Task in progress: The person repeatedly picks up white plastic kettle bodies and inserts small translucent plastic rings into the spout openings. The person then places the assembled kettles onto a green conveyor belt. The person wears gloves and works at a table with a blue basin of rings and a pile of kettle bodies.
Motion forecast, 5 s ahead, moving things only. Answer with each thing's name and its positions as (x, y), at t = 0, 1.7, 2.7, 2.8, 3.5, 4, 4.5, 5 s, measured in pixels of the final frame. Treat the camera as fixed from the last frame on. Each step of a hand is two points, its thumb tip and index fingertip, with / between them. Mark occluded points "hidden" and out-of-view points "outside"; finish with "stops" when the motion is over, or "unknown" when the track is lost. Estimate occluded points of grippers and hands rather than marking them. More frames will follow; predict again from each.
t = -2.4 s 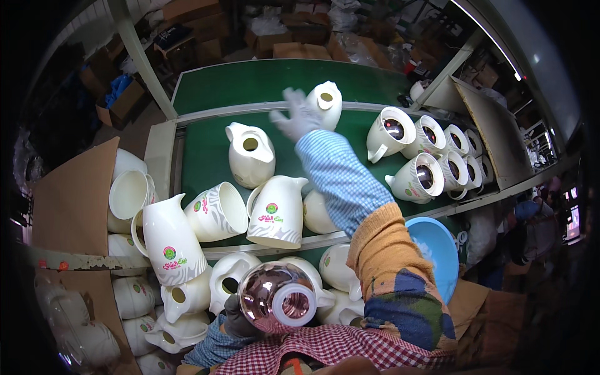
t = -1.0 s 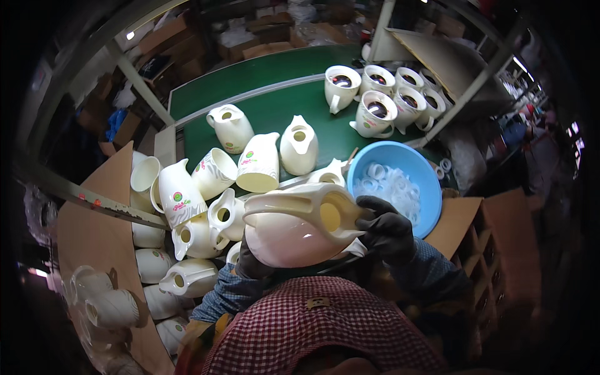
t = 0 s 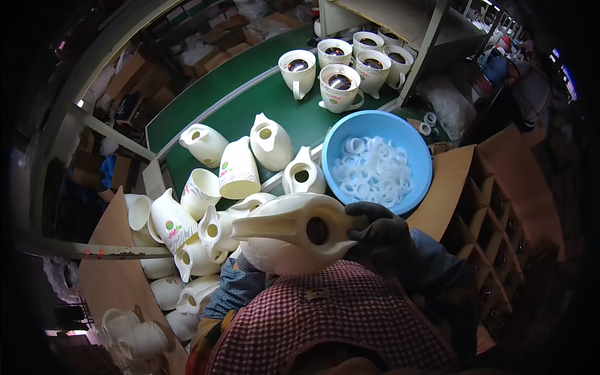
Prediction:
white plastic kettle body: (295, 234) (264, 91) stops
white plastic kettle body: (270, 142) (270, 142) (270, 142) (270, 142) (270, 142) (270, 142) (270, 142) (294, 108)
shiny glass flask liner: (318, 231) (263, 86) stops
shiny glass flask liner: hidden hidden (311, 208) (288, 213) (284, 203) (289, 209) (252, 201) (239, 200)
translucent plastic ring: hidden hidden hidden hidden (305, 175) (306, 187) (268, 174) (259, 173)
left hand: (291, 227)/(295, 205) (287, 159)/(303, 145) (275, 222)/(295, 204) (252, 225)/(277, 209) (258, 212)/(282, 195) (260, 214)/(285, 198) (228, 217)/(249, 196) (221, 215)/(241, 189)
right hand: (352, 254)/(362, 244) (491, 185)/(492, 179) (343, 186)/(335, 161) (358, 167)/(355, 151) (316, 188)/(310, 170) (308, 224)/(300, 175) (281, 154)/(281, 120) (332, 100)/(326, 95)

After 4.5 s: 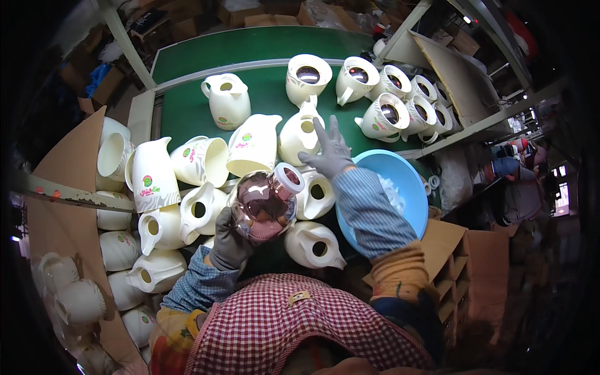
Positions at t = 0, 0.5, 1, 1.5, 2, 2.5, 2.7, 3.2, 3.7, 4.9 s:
white plastic kettle body: (300, 136) (342, 121) (306, 235) (305, 256) (310, 254) (309, 240) (317, 214) (347, 109) (356, 115) (356, 115)
shiny glass flask liner: (264, 204) (253, 201) (291, 227) (326, 251) (338, 260) (334, 253) (350, 231) (351, 106) (358, 110) (358, 110)
left hand: (227, 208)/(256, 191) (224, 208)/(252, 182) (288, 234)/(298, 207) (312, 261)/(316, 230) (309, 262)/(319, 225) (249, 223)/(272, 207) (248, 193)/(258, 175) (336, 129)/(344, 122) (330, 129)/(344, 115) (314, 245)/(333, 232)
right hand: (302, 157)/(317, 122) (383, 135)/(379, 127) (363, 277)/(362, 264) (347, 292)/(346, 272) (347, 290)/(347, 275) (346, 282)/(347, 269) (370, 263)/(378, 239) (340, 268)/(335, 247) (409, 264)/(419, 247) (379, 275)/(384, 240)

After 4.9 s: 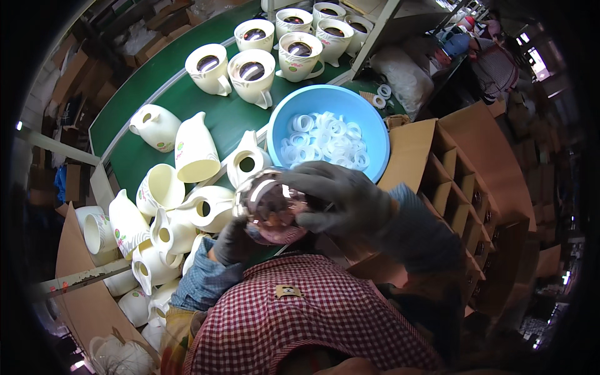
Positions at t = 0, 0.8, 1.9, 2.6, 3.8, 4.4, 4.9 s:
white plastic kettle body: (196, 148) (196, 148) (196, 148) (208, 147) (215, 231) (223, 239) (224, 234)
shiny glass flask liner: (275, 207) (236, 214) (215, 217) (160, 228) (233, 221) (234, 232) (238, 225)
translucent plastic ring: hidden (273, 163) (242, 188) (173, 210) hidden hidden hidden
left hand: (242, 218)/(268, 195) (202, 229)/(224, 208) (201, 233)/(209, 201) (145, 252)/(163, 214) (230, 235)/(216, 203) (244, 238)/(233, 206) (243, 234)/(231, 203)
right hand: (312, 218)/(293, 179) (283, 175)/(274, 161) (245, 238)/(235, 169) (209, 118)/(228, 94) (264, 242)/(271, 230) (276, 250)/(286, 237) (276, 251)/(290, 234)

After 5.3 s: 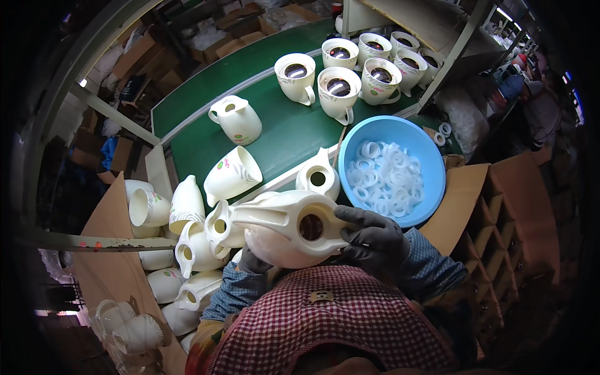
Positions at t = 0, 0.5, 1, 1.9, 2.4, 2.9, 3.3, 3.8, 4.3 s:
white plastic kettle body: (291, 229) (255, 102) (244, 77) (256, 92) stops
shiny glass flask liner: (311, 227) (264, 121) (244, 75) (255, 89) stops
shiny glass flask liner: hidden hidden hidden hidden hidden (501, 276) (341, 216) (281, 219) (297, 209)
left hand: (278, 230)/(281, 202) (232, 137)/(231, 123) (242, 99)/(248, 90) (248, 106)/(252, 92) (264, 159)/(272, 146) (328, 233)/(344, 213) (313, 225)/(334, 208) (245, 231)/(269, 211) (264, 213)/(296, 196)
right hand: (342, 253)/(357, 242) (356, 219)/(351, 200) (344, 236)/(336, 218) (336, 239)/(331, 222) (496, 264)/(499, 256) (499, 286)/(519, 264) (379, 229)/(372, 190) (372, 171)/(378, 164) (327, 202)/(326, 183)

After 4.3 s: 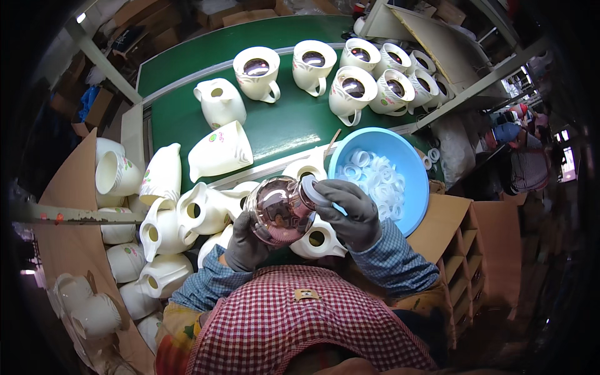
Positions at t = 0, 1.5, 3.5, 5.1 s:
white plastic kettle body: (307, 171) (307, 171) (286, 233) (303, 97)
shiny glass flask liner: (281, 211) (275, 222) hidden (305, 95)
translucent plastic ring: (315, 191) (308, 205) hidden hidden
left hand: (246, 210)/(281, 195) (246, 220)/(278, 206) (267, 230)/(279, 206) (300, 118)/(306, 111)
right hand: (318, 211)/(321, 192) (301, 230)/(297, 184) (319, 268)/(333, 228) (320, 247)/(314, 221)

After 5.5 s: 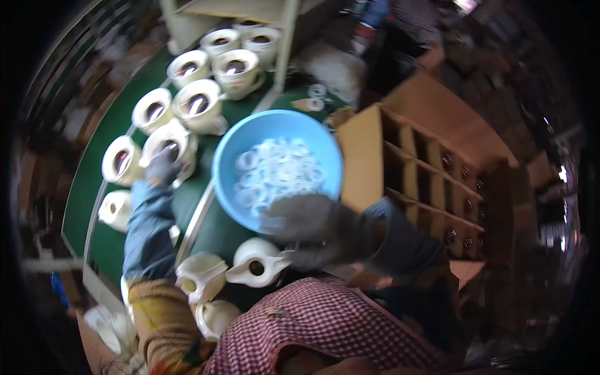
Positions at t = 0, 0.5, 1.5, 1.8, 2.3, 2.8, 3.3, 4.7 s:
white plastic kettle body: (116, 210) (116, 210) (116, 210) (116, 210) (116, 210) (116, 210) (116, 210) (100, 207)
shiny glass flask liner: hidden hidden (212, 293) (204, 305) (211, 291) (205, 301) (190, 302) (160, 305)
translucent plastic ring: hidden hidden hidden hidden (225, 252) (221, 279) (195, 273) (145, 278)
left hand: (176, 164)/(169, 149) (183, 258)/(178, 243) (189, 318)/(198, 283) (185, 334)/(190, 299) (190, 319)/(197, 284) (195, 327)/(193, 288) (209, 327)/(166, 312) (154, 332)/(152, 297)
right hand: (292, 250)/(271, 223) (444, 152)/(447, 148) (238, 204)/(225, 186) (249, 195)/(245, 182) (221, 247)/(207, 246) (228, 300)/(191, 262) (210, 306)/(169, 260) (121, 161)/(117, 160)

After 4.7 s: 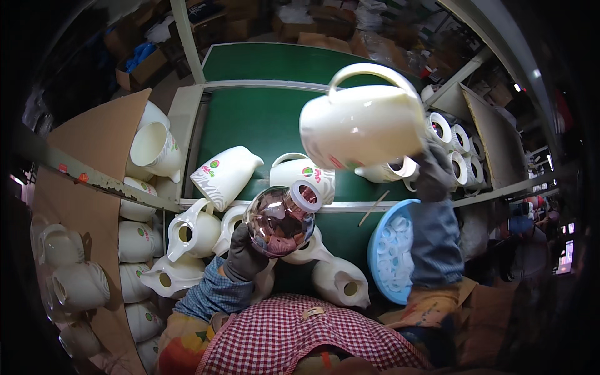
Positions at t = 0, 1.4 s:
white plastic kettle body: (364, 125) (349, 296)
shiny glass flask liner: (281, 220) (367, 297)
left hand: (244, 224)/(274, 203) (351, 289)/(359, 268)
right hand: (420, 147)/(414, 139) (392, 330)/(393, 313)

